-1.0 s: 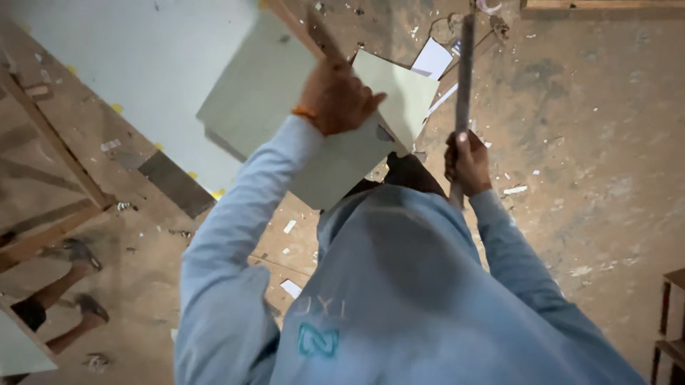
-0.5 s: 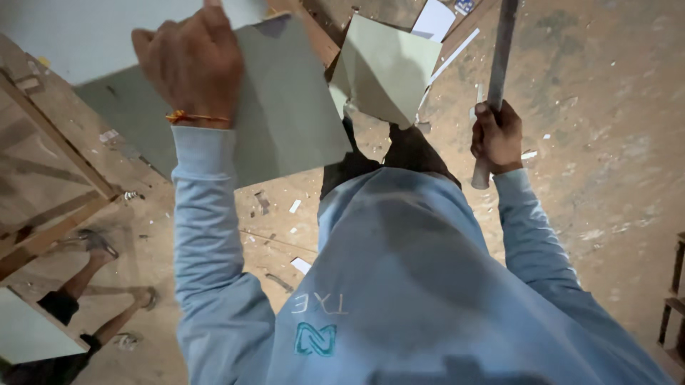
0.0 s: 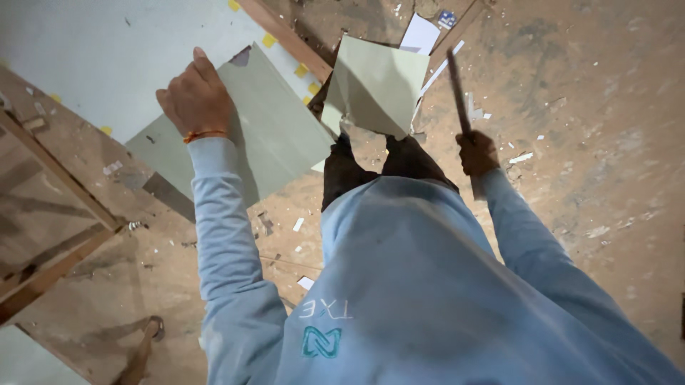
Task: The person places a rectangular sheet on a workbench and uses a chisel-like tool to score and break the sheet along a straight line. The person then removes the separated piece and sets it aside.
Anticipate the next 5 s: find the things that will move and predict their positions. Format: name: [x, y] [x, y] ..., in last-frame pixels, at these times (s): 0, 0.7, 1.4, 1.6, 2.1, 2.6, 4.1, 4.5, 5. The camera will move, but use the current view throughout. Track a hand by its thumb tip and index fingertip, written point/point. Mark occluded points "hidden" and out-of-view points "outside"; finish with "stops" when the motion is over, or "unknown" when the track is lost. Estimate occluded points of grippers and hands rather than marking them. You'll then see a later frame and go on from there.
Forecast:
long metal file-like tool: [463, 118] [490, 119] [509, 85] [525, 100] [526, 138] [515, 183] outside [684, 209] [574, 152]
square pale green laminated panel: [241, 134] outside stops
large green laminate sheet with dark back: [380, 86] [380, 86] [423, 12] [424, 20] [436, 89] [494, 120] [571, 181] [584, 174] [474, 165]
narrow jagged laminate strip with dark back: [331, 118] [331, 118] [331, 118] [331, 118] [331, 118] [331, 118] [478, 62] [216, 92] [322, 84]
left hand: [200, 56]/[212, 86] [428, 140]/[425, 137] [399, 71]/[386, 88] [410, 69]/[404, 81] [428, 124]/[423, 125] [517, 143]/[506, 139] [451, 54]/[449, 64] [130, 74]/[112, 41] [306, 97]/[298, 96]
right hand: [457, 137]/[460, 142] [471, 129]/[476, 131] [494, 102]/[498, 103] [509, 116]/[514, 116] [512, 134]/[510, 139] [499, 171]/[494, 172] [660, 174]/[675, 158] [671, 192]/outside [534, 174]/[542, 167]

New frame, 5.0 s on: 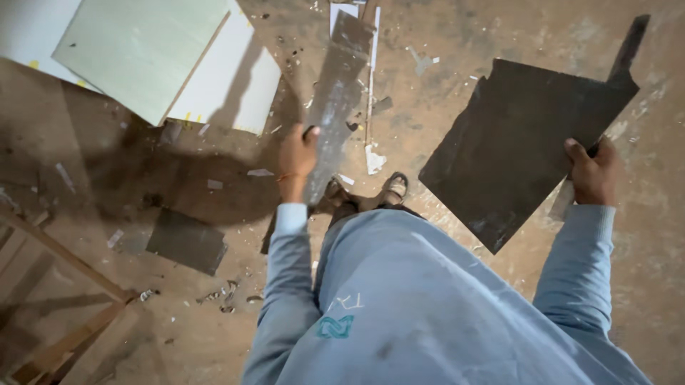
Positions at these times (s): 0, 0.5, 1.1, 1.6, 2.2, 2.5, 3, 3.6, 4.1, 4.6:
long metal file-like tool: [606, 112] [593, 128] [575, 132] [556, 176] [557, 99] [539, 103] [472, 80] [486, 103] [500, 156] [512, 163]
large green laminate sheet with dark back: [519, 144] [506, 146] [493, 134] [486, 128] [475, 108] [463, 108] [432, 69] [368, 77] [441, 101] [467, 102]
narrow jagged laminate strip with dark back: [334, 107] [360, 73] [381, 46] [400, 35] [388, 18] [368, 10] [327, 22] stops
left hand: [317, 127]/[307, 129] [338, 88]/[329, 86] [368, 46]/[363, 45] [397, 10]/outside outside outside [397, 150]/[413, 111] [294, 103]/[301, 77] [295, 89]/[269, 53] [288, 93]/[270, 58]
right hand: [571, 145]/[575, 137] [554, 157]/[559, 143] [539, 151]/[547, 151] [537, 145]/[559, 142] [509, 129]/[519, 145] [499, 122]/[513, 104] [427, 67]/[446, 78] [461, 106]/[462, 110] [478, 146]/[488, 154] [487, 156]/[501, 166]

